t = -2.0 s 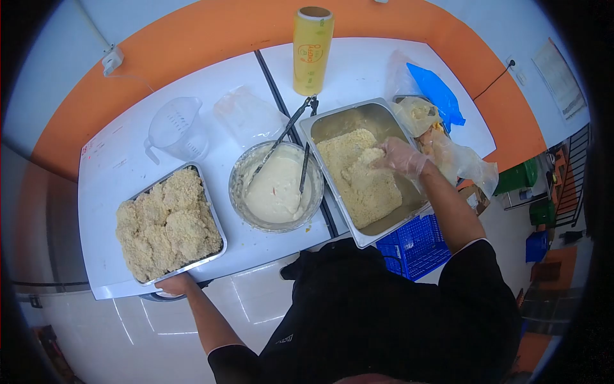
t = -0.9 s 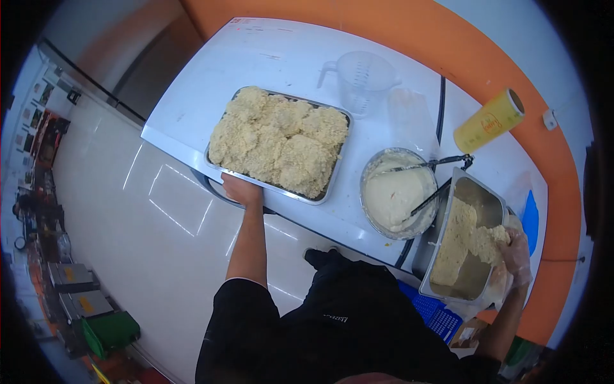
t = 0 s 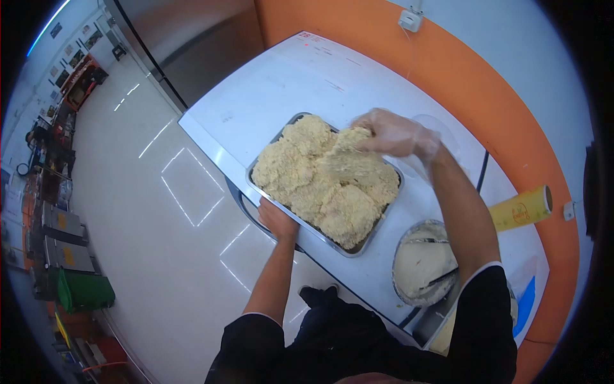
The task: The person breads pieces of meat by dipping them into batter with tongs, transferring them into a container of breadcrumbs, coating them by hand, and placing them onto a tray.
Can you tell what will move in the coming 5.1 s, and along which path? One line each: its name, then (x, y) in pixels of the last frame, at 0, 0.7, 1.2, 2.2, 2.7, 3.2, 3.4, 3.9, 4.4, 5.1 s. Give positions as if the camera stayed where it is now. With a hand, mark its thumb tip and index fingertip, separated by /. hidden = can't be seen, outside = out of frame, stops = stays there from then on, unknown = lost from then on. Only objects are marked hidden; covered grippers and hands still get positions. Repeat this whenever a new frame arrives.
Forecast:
breaded meat piece: (349, 156) (317, 139) stops
left hand: (281, 200)/(268, 196) (284, 202)/(263, 197) (293, 198)/(267, 199) unknown
right hand: (363, 148)/(355, 141) (332, 138)/(327, 135) (468, 291)/(471, 277) (441, 331)/(441, 325) (466, 320)/(466, 316) (458, 312)/(465, 303) (468, 303)/(469, 298) (479, 299)/(480, 294) (474, 289)/(471, 294) (478, 285)/(474, 287)

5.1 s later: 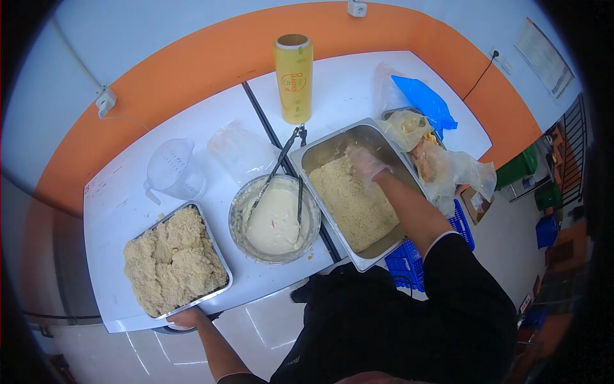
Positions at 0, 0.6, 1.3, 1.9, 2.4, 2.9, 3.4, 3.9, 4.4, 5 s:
left hand: (176, 297)/(172, 314) (176, 298)/(172, 314) (176, 300)/(172, 314) (176, 295)/(172, 309) (217, 328)/(205, 338) (329, 333)/(316, 337) (342, 339)/(332, 343) (342, 331)/(332, 335) (346, 337)/(337, 340) (348, 334)/(340, 337)
right hand: (346, 157)/(348, 161) (346, 166)/(347, 160) (374, 140)/(368, 156) (366, 159)/(363, 171) (397, 149)/(396, 143) (426, 117)/(416, 109) (445, 138)/(439, 130) (440, 137)/(431, 131) (442, 133)/(438, 129) (440, 130)/(435, 126)

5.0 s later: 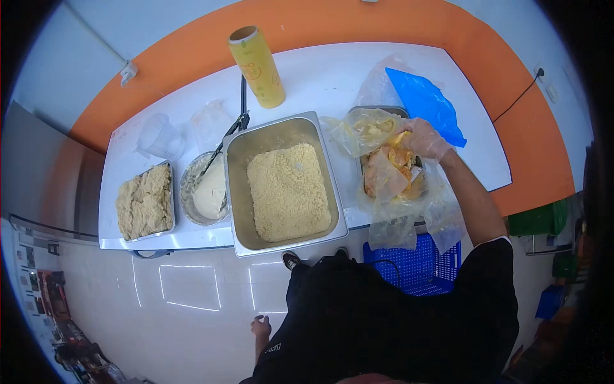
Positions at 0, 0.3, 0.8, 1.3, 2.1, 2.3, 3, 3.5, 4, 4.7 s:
marinated meat piece: (402, 143) (404, 135) (272, 169) (123, 260) (182, 199) (182, 199) (182, 199) (182, 199) (180, 199) (181, 189)
black tongs: (221, 152) (221, 152) (221, 152) (221, 152) (221, 152) (228, 157) (184, 164) (191, 180) (185, 195) (194, 172)
left hand: (267, 316)/(262, 317) (267, 318)/(262, 319) (268, 316)/(262, 317) (227, 307)/(223, 306) (210, 302)/(208, 302) (210, 306)/(208, 306) (210, 302)/(208, 301) (211, 301)/(209, 300) (212, 305)/(210, 304) (208, 301)/(207, 299)
right hand: (402, 138)/(398, 133) (397, 109)/(399, 112) (271, 151)/(263, 132) (116, 251)/(115, 240) (197, 169)/(194, 162) (226, 142)/(227, 140) (181, 146)/(180, 149) (191, 167)/(190, 161) (187, 193)/(187, 186) (201, 174)/(205, 161)

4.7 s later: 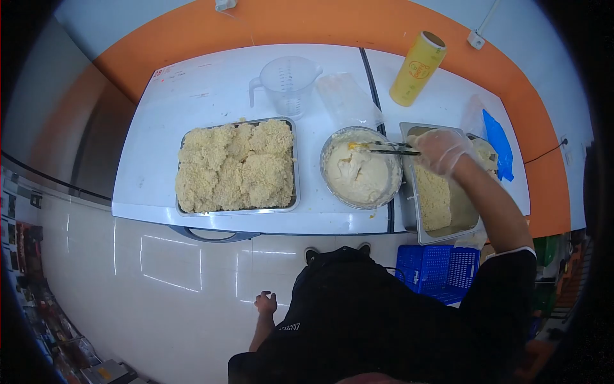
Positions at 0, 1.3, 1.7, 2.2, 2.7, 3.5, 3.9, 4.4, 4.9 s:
marinated meat piece: (352, 160) (363, 170) (362, 166) (354, 170) (365, 159) (368, 169) (378, 155) (369, 179) (371, 174)
black tongs: (396, 148) (423, 158) (425, 154) (395, 174) (418, 159) (425, 174) (447, 143) (418, 183) (420, 170)
right hand: (423, 155)/(419, 143) (462, 172)/(448, 153) (445, 163)/(434, 142) (411, 179)/(409, 170) (442, 172)/(436, 157) (450, 174)/(445, 166) (480, 152)/(468, 137) (438, 185)/(437, 182) (448, 179)/(437, 168)

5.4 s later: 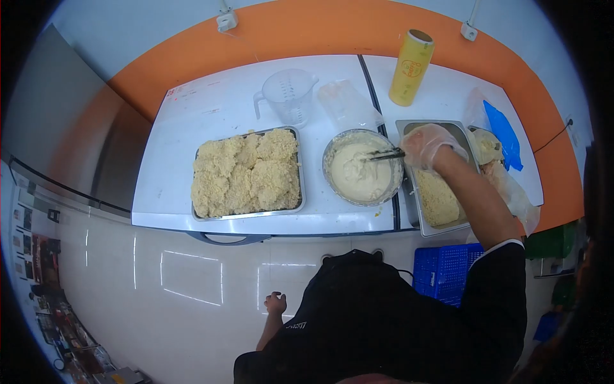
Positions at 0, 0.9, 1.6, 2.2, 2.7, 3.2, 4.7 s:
marinated meat piece: (359, 165) (378, 140) (384, 142) (385, 137) (379, 138) (378, 140) (376, 149)
black tongs: (398, 153) (427, 164) (431, 160) (431, 154) (426, 156) stops
left hand: (285, 295)/(279, 293) (279, 288)/(277, 292) (294, 293)/(294, 296) (299, 307)/(300, 315) (294, 291)/(295, 298) (295, 293)/(296, 296) (305, 297)/(308, 305)
right hand: (414, 157)/(414, 151) (454, 191)/(451, 168) (461, 184)/(455, 162) (458, 177)/(453, 157) (456, 178)/(449, 156) (457, 177)/(450, 156) (456, 173)/(446, 152)

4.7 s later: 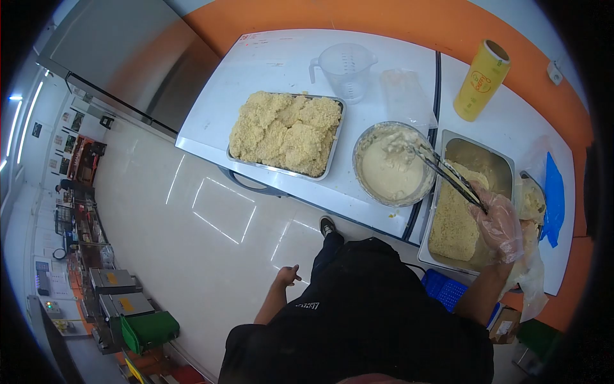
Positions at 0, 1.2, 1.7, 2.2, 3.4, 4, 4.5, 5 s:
marinated meat piece: (399, 147) (403, 144) (406, 146) (411, 141) (423, 148) (426, 149) (426, 149) (433, 154)
black tongs: (453, 178) (455, 175) (456, 167) (463, 165) (475, 173) (477, 176) stops
right hand: (477, 211)/(476, 183) (480, 207)/(479, 181) (478, 187)/(473, 164) (480, 185)/(477, 161) (492, 195)/(491, 170) (496, 201)/(494, 175) (497, 203)/(496, 175) (497, 197)/(496, 177)

